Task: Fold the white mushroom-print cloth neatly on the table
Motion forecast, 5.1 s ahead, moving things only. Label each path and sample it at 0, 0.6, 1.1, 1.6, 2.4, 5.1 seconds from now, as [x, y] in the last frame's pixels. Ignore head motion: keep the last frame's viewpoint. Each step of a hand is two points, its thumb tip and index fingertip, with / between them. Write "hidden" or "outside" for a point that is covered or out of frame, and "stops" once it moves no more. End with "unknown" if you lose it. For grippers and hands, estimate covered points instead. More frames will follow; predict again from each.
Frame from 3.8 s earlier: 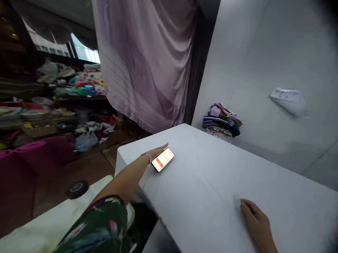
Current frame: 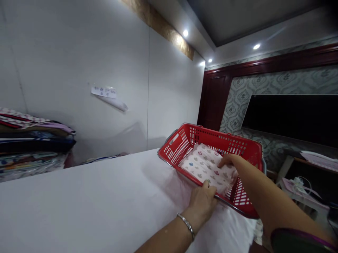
red plastic basket: [211, 167] [214, 171] [217, 175] stops
white mushroom-print cloth: hidden [221, 156] [210, 171] hidden hidden hidden
left hand: [215, 199]/[214, 196] [224, 192]/[221, 171] [190, 198]/[198, 193] unknown

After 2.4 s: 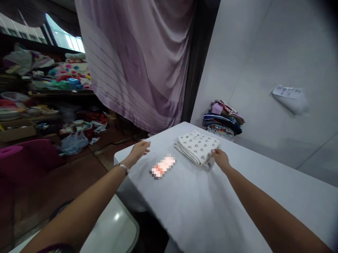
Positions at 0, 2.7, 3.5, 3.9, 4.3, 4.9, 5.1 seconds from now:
white mushroom-print cloth: [194, 156] hidden outside outside [291, 235] [299, 238] [288, 225]
folded white small-print cloth: [198, 144] [190, 109] [185, 136] stops
left hand: [151, 142]/[150, 146] [195, 104]/[195, 102] [239, 186]/[233, 176] [277, 216]/[267, 202] [239, 192]/[233, 191] [251, 192]/[249, 184] [239, 161]/[236, 158]

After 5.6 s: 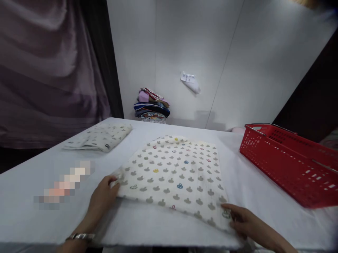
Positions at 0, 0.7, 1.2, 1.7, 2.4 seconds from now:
white mushroom-print cloth: [174, 177] [176, 177] [175, 175] [172, 185] [177, 183]
left hand: [118, 183]/[117, 180] [133, 174]/[131, 170] [136, 164]/[141, 166] [158, 185]/[155, 187] [153, 202]/[149, 202]
right hand: [231, 217]/[222, 204] [213, 154]/[215, 153] [168, 232]/[156, 199] [169, 238]/[162, 221] [149, 241]/[156, 239]

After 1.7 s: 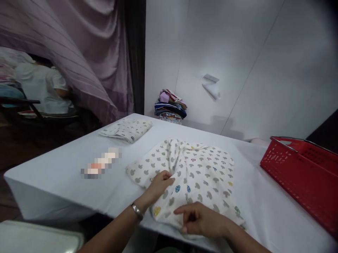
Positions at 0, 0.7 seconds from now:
left hand: [174, 179]/[171, 180] [170, 192]/[165, 192]
right hand: [184, 227]/[176, 211] [165, 225]/[170, 226]

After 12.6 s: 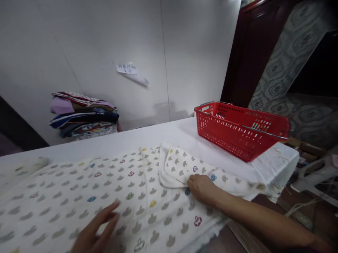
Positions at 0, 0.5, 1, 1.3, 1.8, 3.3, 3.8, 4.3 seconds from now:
white mushroom-print cloth: [127, 200] [103, 227] [98, 231] [97, 232] [99, 239] [128, 224] [144, 205] [137, 198]
left hand: [127, 210]/[128, 202] [170, 172]/[173, 177] [166, 175]/[168, 172] [164, 180]/[162, 179] [165, 180]/[163, 181] [142, 170]/[145, 169] [133, 156]/[136, 155] [132, 153]/[134, 155]
right hand: [192, 185]/[191, 186] [188, 185]/[189, 189] [171, 180]/[170, 181] [177, 169]/[178, 171] [171, 190]/[171, 191] [239, 144]/[238, 137] unknown

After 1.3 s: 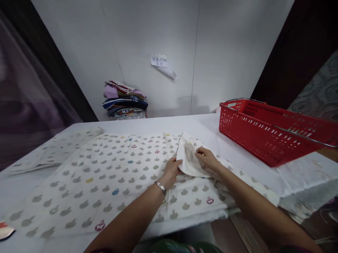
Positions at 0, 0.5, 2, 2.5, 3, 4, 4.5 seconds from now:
white mushroom-print cloth: [136, 181] [139, 183] [156, 182] [164, 176] [163, 167] [164, 162] [143, 166]
left hand: [183, 160]/[181, 159] [186, 159]/[184, 160] [166, 149]/[168, 149] [159, 137]/[161, 137] [159, 134]/[159, 136] [127, 126]/[129, 125] [75, 101]/[85, 99]
right hand: [196, 154]/[196, 156] [190, 167]/[190, 168] [265, 139]/[265, 134] unknown

